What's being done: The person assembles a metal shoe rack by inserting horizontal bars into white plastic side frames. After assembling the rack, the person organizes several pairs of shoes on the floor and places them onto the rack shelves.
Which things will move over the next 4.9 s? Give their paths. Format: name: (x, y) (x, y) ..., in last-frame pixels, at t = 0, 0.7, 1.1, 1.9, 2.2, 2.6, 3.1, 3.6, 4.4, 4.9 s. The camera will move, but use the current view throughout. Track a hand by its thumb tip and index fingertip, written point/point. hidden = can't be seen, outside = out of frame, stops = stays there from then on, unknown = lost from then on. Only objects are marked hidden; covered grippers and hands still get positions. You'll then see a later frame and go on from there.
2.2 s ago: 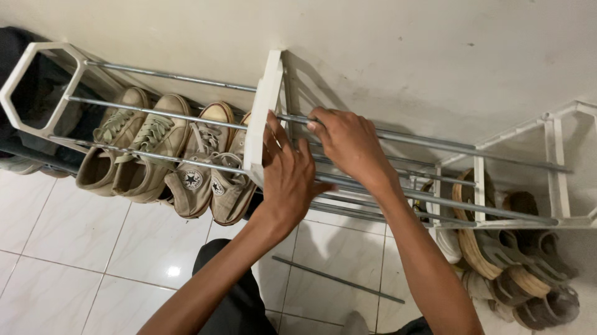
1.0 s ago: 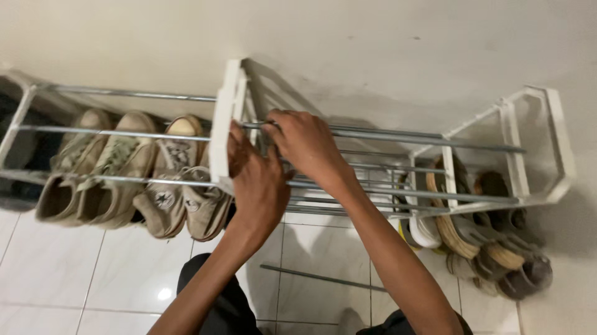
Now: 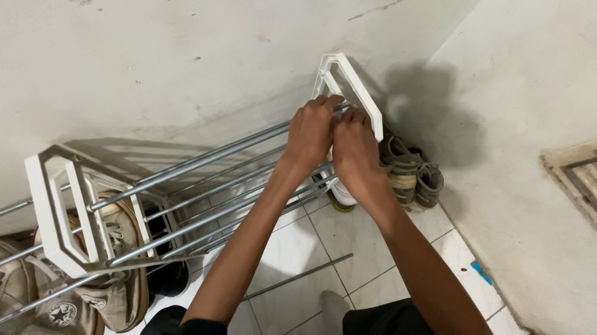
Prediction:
left hand: (333, 120)/(340, 102) (338, 115)/(348, 94) (328, 120)/(346, 96) (333, 106)/(338, 100) (334, 109)/(338, 99) (333, 113)/(342, 100) (333, 117)/(345, 97) (336, 106)/(332, 106) (340, 100)/(344, 103) (336, 105)/(344, 101)
right hand: (346, 143)/(343, 118) (345, 150)/(350, 117) (341, 144)/(355, 107) (345, 141)/(348, 106) stops

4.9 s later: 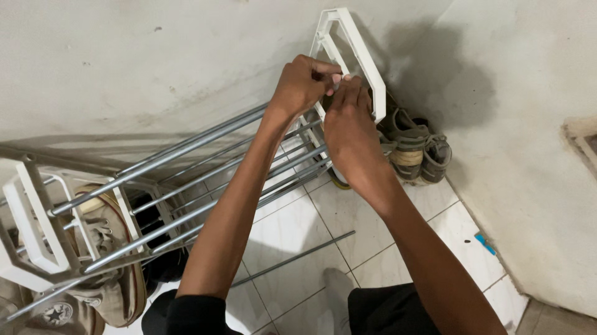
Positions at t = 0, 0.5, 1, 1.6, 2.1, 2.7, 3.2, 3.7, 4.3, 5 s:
left hand: (332, 80)/(341, 74) (328, 83)/(336, 74) (336, 82)/(337, 73) (335, 77)/(339, 77) (336, 82)/(340, 72) (333, 86)/(340, 72) (340, 84)/(332, 80) (341, 83)/(334, 79) (338, 81)/(329, 80) (332, 83)/(325, 97)
right hand: (335, 118)/(347, 85) (340, 121)/(344, 85) (338, 121)/(345, 87) (346, 125)/(348, 81) (340, 122)/(352, 78) (338, 119)/(351, 78) (342, 121)/(346, 86) (342, 120)/(351, 78) (342, 121)/(348, 77) (337, 119)/(347, 74)

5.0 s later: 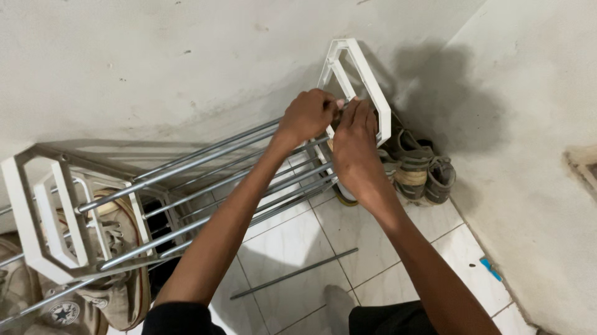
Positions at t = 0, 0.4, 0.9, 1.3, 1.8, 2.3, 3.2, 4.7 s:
gray metal rod: (216, 154) (219, 152) (217, 152) (218, 152) (219, 148) (216, 143) (223, 144) outside
left hand: (341, 102)/(333, 115) (316, 123)/(322, 108) (328, 112)/(319, 116) (330, 110)/(320, 112) (318, 116)/(315, 111) (326, 106)/(322, 110) (316, 110)/(303, 125) (326, 242)/(330, 223)
right hand: (345, 138)/(356, 96) (347, 143)/(355, 99) (347, 140)/(353, 100) (345, 139)/(352, 96) (325, 127)/(353, 96) (323, 128)/(351, 94) (319, 125)/(352, 96) (345, 230)/(352, 212)

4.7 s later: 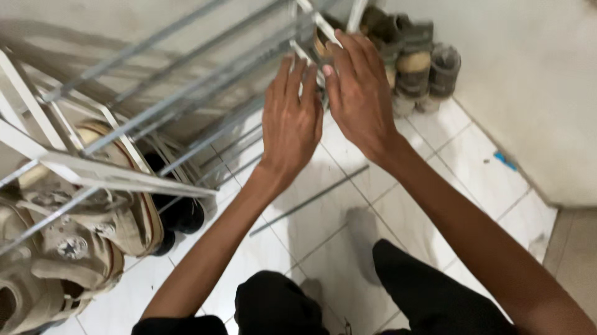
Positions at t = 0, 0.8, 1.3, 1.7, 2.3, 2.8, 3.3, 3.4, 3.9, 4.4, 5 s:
gray metal rod: (310, 200) (310, 200) (310, 200) (313, 187) (315, 172) (313, 156) (240, 151) (216, 152) (142, 118) (207, 15) outside
left hand: (313, 99)/(312, 68) (316, 180)/(308, 161) (313, 201)/(302, 184) (296, 202)/(300, 192) (305, 180)/(304, 179) (299, 170)/(295, 163) (227, 174)/(218, 172) (203, 176)/(190, 174) (120, 151)/(104, 140) (163, 50)/(160, 34) (144, 35)/(130, 25)
right hand: (329, 70)/(333, 47) (336, 173)/(335, 155) (335, 179)/(333, 173) (334, 180)/(327, 178) (321, 177)/(323, 170) (327, 160)/(330, 156) (248, 168)/(249, 143) (224, 170)/(224, 144) (146, 135)/(142, 108) (184, 47)/(181, 21) (165, 9)/(181, 2)

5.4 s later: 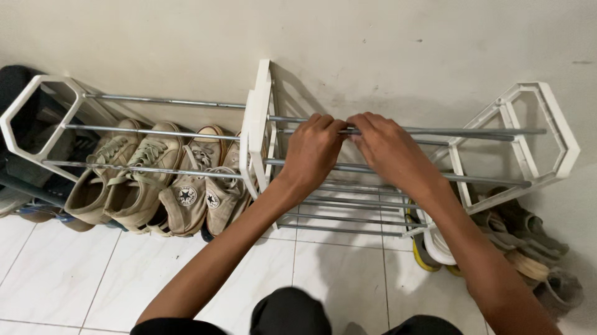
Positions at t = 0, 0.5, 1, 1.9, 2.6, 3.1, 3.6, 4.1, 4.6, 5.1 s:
gray metal rod: (410, 131) (417, 101) (414, 105) (410, 106) (413, 104) (416, 110) (416, 118) (411, 120) (406, 119) (407, 117)
left hand: (340, 137)/(344, 128) (324, 114)/(301, 83) (322, 111)/(290, 95) (322, 119)/(296, 99) (312, 133)/(296, 106) (312, 141)/(297, 115) (313, 138)/(296, 115) (319, 140)/(301, 115) (317, 141)/(302, 124) (316, 135)/(301, 121)
right hand: (353, 139)/(351, 125) (351, 104)/(351, 98) (343, 97)/(339, 90) (339, 96)/(334, 91) (340, 100)/(331, 92) (327, 105)/(315, 99) (319, 103)/(314, 99) (312, 107)/(308, 101) (305, 104)/(305, 111) (308, 109)/(304, 105)

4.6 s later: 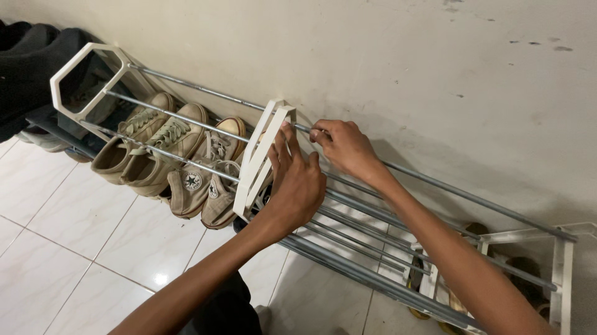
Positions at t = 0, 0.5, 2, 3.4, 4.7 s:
gray metal rod: (424, 179) (425, 178) (427, 180) (421, 178) (409, 168)
left hand: (317, 176)/(307, 152) (317, 171)/(306, 149) (314, 171)/(312, 147) (313, 174)/(304, 150) (535, 237)/(553, 229)
right hand: (314, 133)/(314, 138) (315, 139)/(313, 133) (309, 131)/(312, 136) (310, 135)/(309, 136) (532, 259)/(575, 237)

